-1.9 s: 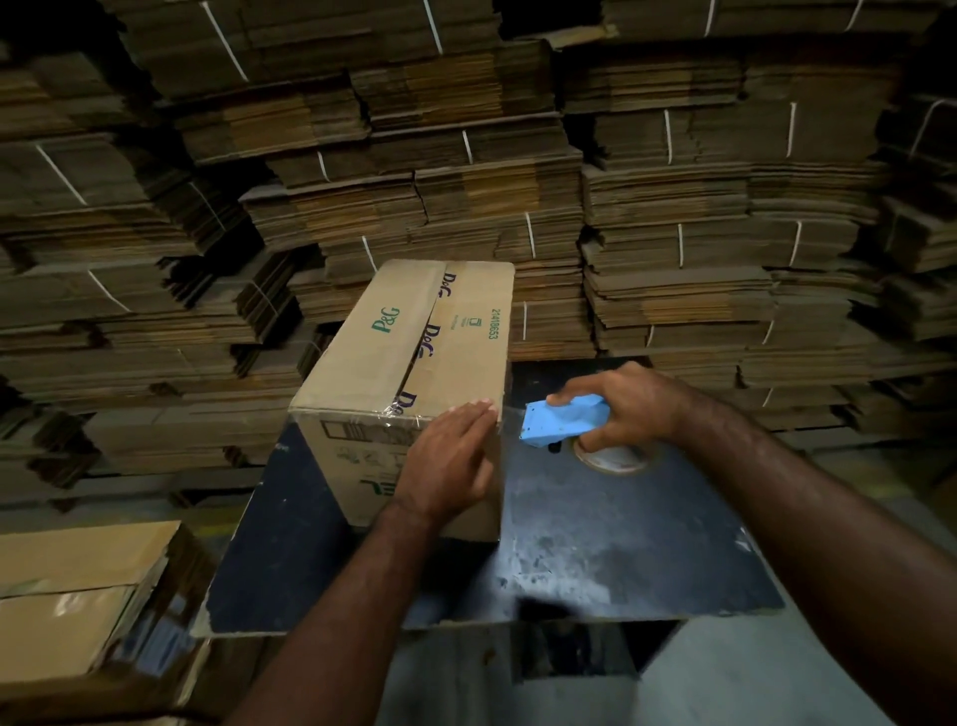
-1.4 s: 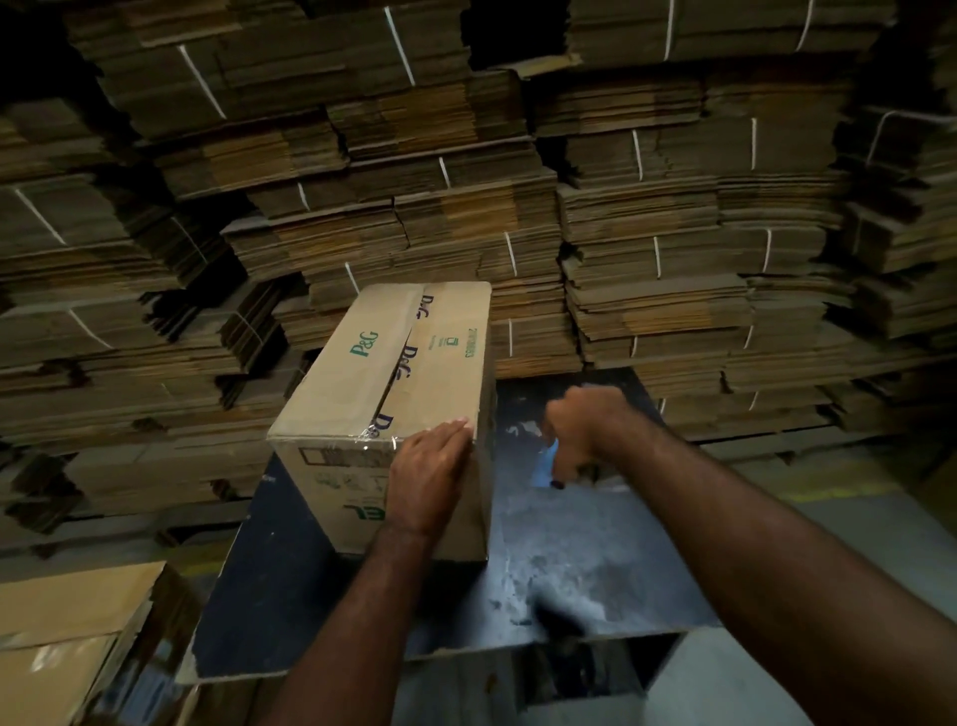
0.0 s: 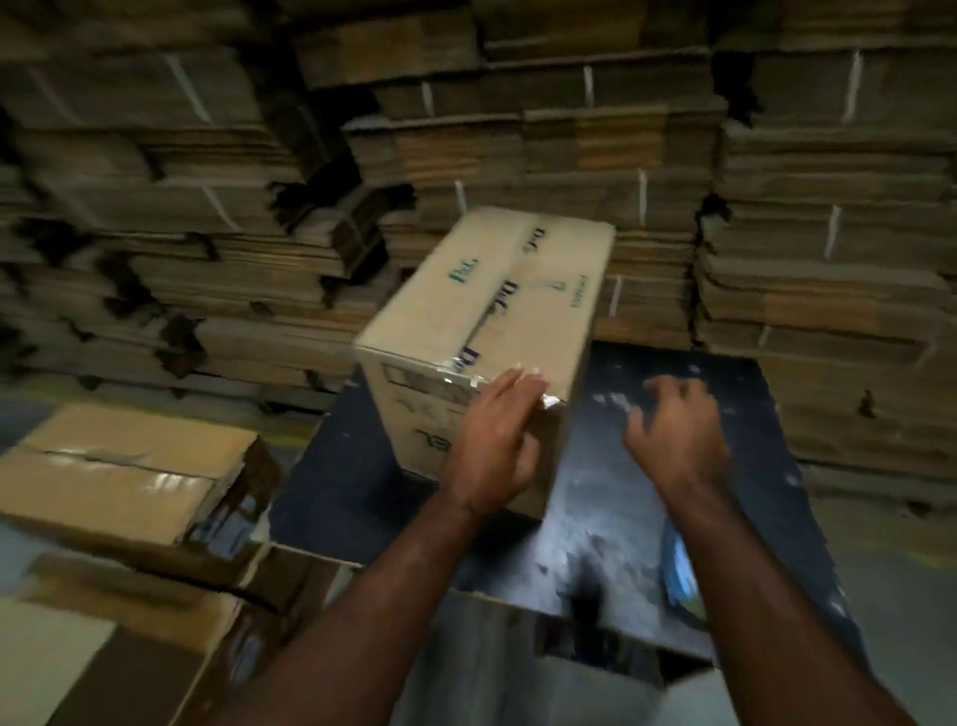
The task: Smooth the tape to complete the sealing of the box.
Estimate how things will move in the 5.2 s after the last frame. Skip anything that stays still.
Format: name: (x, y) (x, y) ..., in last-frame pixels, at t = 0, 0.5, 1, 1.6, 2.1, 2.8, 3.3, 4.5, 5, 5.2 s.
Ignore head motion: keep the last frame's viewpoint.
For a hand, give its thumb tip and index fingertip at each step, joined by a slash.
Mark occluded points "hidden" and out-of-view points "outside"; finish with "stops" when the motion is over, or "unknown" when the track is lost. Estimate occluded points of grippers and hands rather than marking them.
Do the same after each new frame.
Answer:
left hand: (520, 435)/(536, 382) (324, 349)/(362, 370) (350, 358)/(357, 370) (354, 359)/(360, 363) (363, 342)/(362, 350) (330, 307)/(367, 296) (369, 361)/(382, 319) (388, 379)/(397, 345) (407, 387)/(418, 350) (420, 379)/(428, 346)
right hand: (639, 411)/(652, 387) (359, 334)/(365, 308) (350, 343)/(348, 323) (353, 364)/(355, 344) (346, 342)/(355, 309) (362, 368)/(377, 309) (384, 373)/(407, 336) (400, 378)/(436, 351) (421, 385)/(458, 360) (445, 369)/(476, 347)

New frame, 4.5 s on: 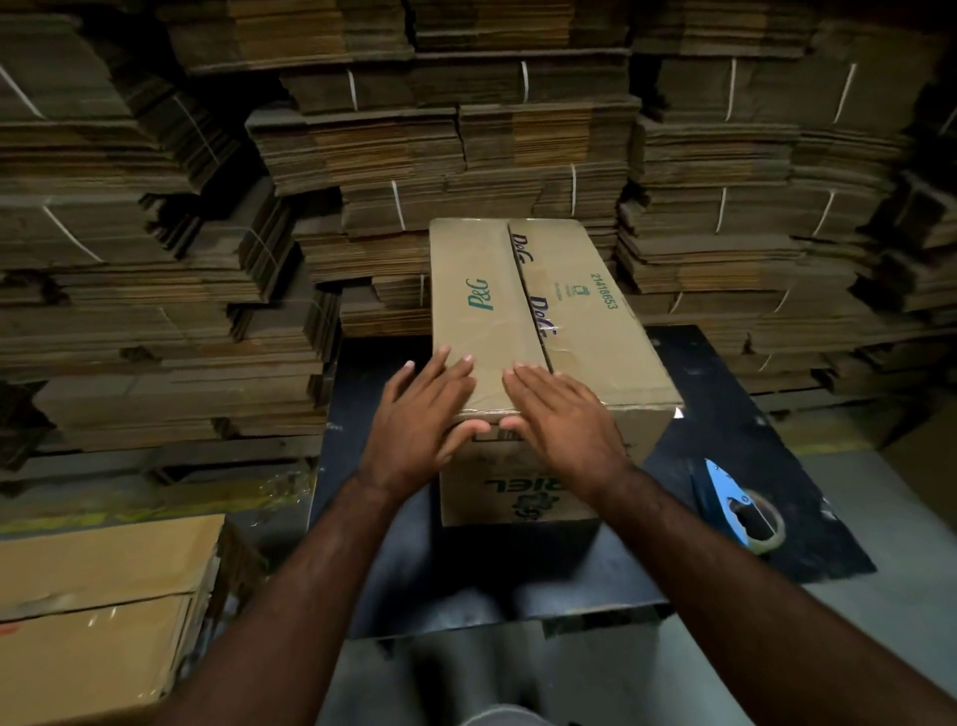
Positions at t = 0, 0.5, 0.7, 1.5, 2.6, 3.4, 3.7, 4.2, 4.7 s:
left hand: (483, 421)/(468, 380) (498, 425)/(498, 381) (522, 413)/(513, 375) (570, 407)/(549, 370) (624, 412)/(599, 370) (689, 407)/(658, 372) (689, 412)/(663, 371) (679, 406)/(665, 373) (661, 437)/(642, 380)
right hand: (503, 418)/(513, 378) (527, 419)/(539, 382) (557, 398)/(563, 366) (600, 411)/(600, 374) (656, 411)/(641, 363) (697, 390)/(681, 402) (691, 394)/(680, 396) (685, 380)/(687, 376) (698, 395)/(684, 372)

